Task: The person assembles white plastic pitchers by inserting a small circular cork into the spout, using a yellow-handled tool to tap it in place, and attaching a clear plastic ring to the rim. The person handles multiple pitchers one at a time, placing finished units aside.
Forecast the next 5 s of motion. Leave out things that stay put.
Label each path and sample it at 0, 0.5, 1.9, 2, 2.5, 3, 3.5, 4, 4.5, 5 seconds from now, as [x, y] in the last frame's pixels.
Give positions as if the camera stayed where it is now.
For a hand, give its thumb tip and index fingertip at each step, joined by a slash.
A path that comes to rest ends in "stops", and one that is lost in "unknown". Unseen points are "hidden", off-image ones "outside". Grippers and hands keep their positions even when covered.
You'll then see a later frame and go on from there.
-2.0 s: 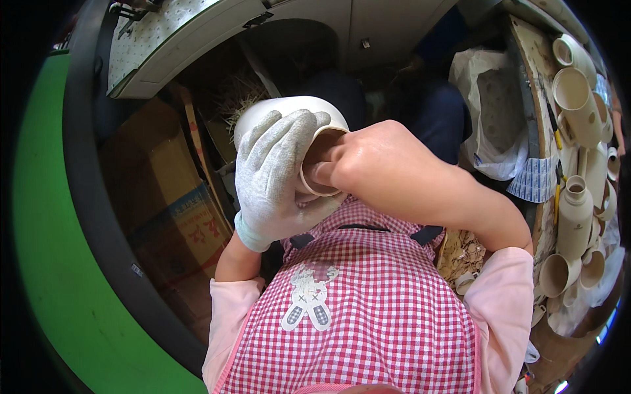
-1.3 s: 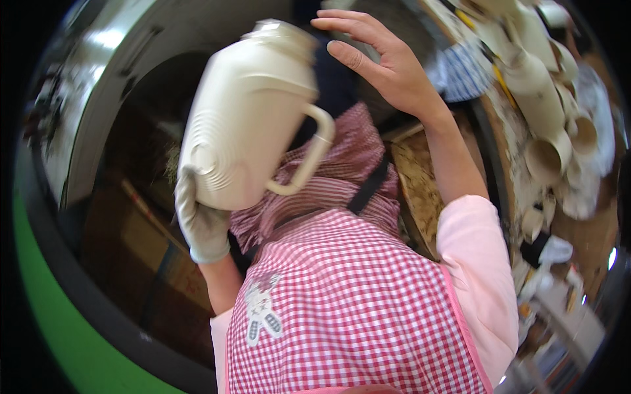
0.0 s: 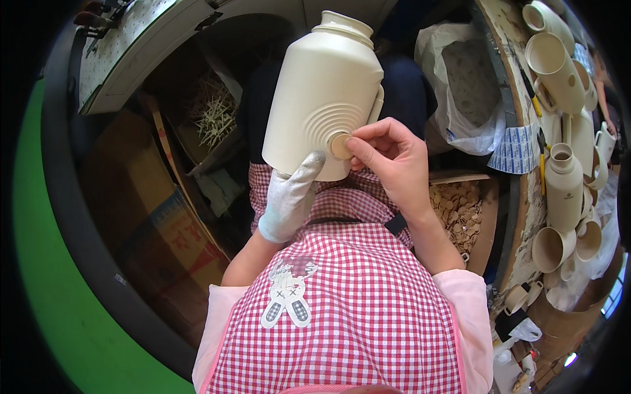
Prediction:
white plastic pitcher: [323, 98] [328, 99] [311, 91] [319, 91] hidden hidden hidden hidden hidden hidden
cream plastic pitcher with logo: [564, 187] [564, 187] [564, 187] [564, 187] [564, 187] [564, 187] [564, 187] [577, 193] [394, 219] [320, 76]
small round cork disc: [341, 146] [339, 144] [269, 134] [298, 124] hidden hidden hidden hidden hidden hidden
left hand: [317, 155]/[321, 131] [323, 146]/[316, 122] [229, 136]/[248, 111] [204, 140]/[211, 118] unknown
right hand: [351, 142]/[354, 136] [338, 137]/[368, 128] [381, 34]/[363, 19] [390, 16]/[352, 6] [409, 50]/[383, 54] [421, 68]/[396, 71] [494, 126]/[488, 124] [575, 172]/[600, 165] [426, 174]/[454, 136] [507, 171]/[513, 176]

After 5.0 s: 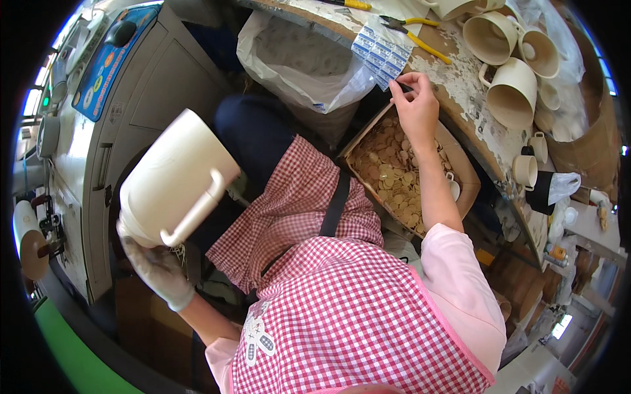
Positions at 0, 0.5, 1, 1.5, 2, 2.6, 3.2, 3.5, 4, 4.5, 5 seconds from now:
cream plastic pitcher with logo: [177, 180] [224, 195] [221, 208] [218, 206] [212, 209] [214, 207] [220, 185] [318, 129] [495, 31] [491, 37] [491, 37]
white plastic pitcher: hidden hidden hidden hidden hidden hidden hidden [174, 367] [174, 367] [178, 355] [170, 315]
blue and white barcode sticker: hidden hidden [275, 150] [198, 175] [196, 174] [199, 173] [209, 179] hidden hidden hidden hidden
left hand: [125, 243]/[125, 221] [224, 258]/[225, 252] [192, 190]/[193, 172] [190, 190]/[193, 177] [190, 186]/[194, 176] [188, 183]/[192, 177] [199, 180]/[202, 179] [134, 207]/[135, 176] [192, 310]/[183, 319] [181, 349]/[182, 366] [216, 293]/[206, 283]
right hand: [393, 82]/[405, 80] [399, 61]/[403, 56] [284, 144]/[283, 136] [200, 166]/[199, 160] [197, 167]/[196, 161] [200, 168]/[203, 138] [261, 236]/[238, 241] [386, 121]/[382, 108] [464, 26]/[474, 22] [239, 114]/[221, 104] [150, 242]/[142, 224]

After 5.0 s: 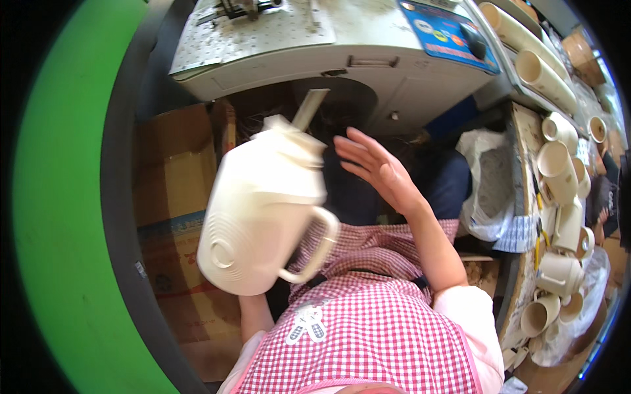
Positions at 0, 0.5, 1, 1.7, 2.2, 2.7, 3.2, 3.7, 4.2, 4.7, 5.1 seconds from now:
white plastic pitcher: outside outside outside [521, 11] [498, 21] hidden hidden hidden hidden hidden hidden
white plastic pitcher: [264, 209] [496, 271] [453, 214] [383, 142] [377, 134] [361, 123] [350, 128] [360, 141] [364, 175] [497, 218] [502, 196]
yellow and black handled knife: [538, 187] [538, 187] [538, 187] [538, 187] [538, 187] [538, 187] [538, 187] [538, 187] [538, 187] [534, 191] [432, 198]
left hand: [275, 231]/[269, 213] [405, 214]/[401, 166] [359, 219]/[353, 197] [281, 202]/[270, 177] [280, 166]/[274, 155] [282, 132]/[277, 129] [278, 115]/[273, 115] [286, 115]/[282, 113] [284, 159]/[279, 149] [377, 237]/[366, 198] [379, 236]/[384, 203]
right hand: [386, 166]/[354, 134] [431, 215]/[432, 172] outside [523, 3]/[515, 8] [525, 27]/[519, 25] [527, 23]/[523, 30] [493, 19]/[495, 13] [495, 20]/[508, 20] [522, 222]/[520, 223] [531, 183]/[526, 179] [427, 207]/[433, 199]

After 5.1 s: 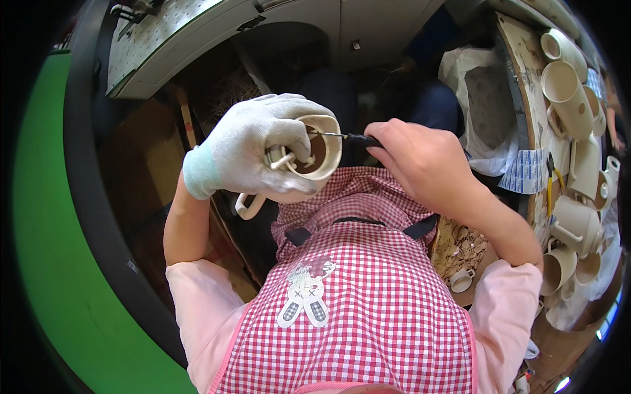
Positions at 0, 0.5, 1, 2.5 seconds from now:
white plastic pitcher: [299, 156] [284, 170] [277, 176] [291, 129]
yellow and black handled knife: [361, 139] [358, 189] [357, 225] [550, 126]
left hand: [308, 194]/[304, 155] [345, 216]/[339, 199] [318, 217]/[308, 214] [323, 175]/[243, 90]
right hand: [374, 148]/[379, 137] [361, 191]/[375, 204] [327, 218]/[346, 235] [445, 123]/[442, 114]

